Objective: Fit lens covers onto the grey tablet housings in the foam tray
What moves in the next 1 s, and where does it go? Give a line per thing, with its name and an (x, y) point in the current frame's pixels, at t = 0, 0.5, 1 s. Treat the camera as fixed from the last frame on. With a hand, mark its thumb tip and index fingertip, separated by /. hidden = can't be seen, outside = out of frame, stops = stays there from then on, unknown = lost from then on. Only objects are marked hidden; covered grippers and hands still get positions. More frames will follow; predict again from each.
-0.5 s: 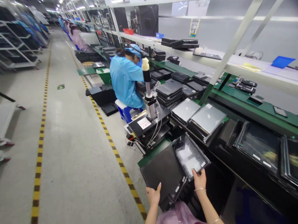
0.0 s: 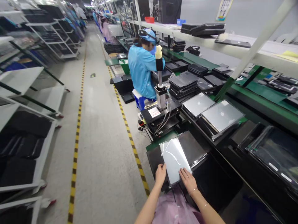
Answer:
left hand: (164, 164)/(163, 165) (172, 166)/(168, 156) (172, 163)/(171, 157)

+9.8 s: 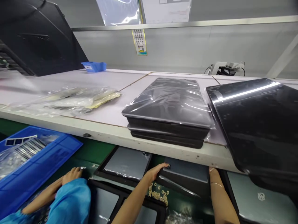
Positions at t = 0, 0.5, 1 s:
stack of wrapped grey tablet housings: (184, 174) (185, 183) (187, 196)

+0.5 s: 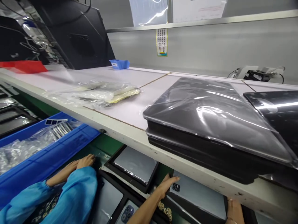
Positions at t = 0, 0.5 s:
stack of wrapped grey tablet housings: (197, 205) outside

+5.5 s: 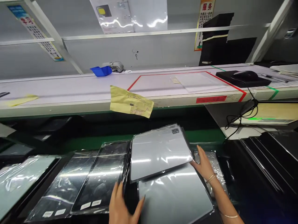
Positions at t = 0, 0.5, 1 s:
wrapped grey tablet housing: (159, 151) (173, 159) (199, 181)
right hand: (190, 159)/(194, 147) (182, 176)/(178, 169) (210, 185)/(206, 172)

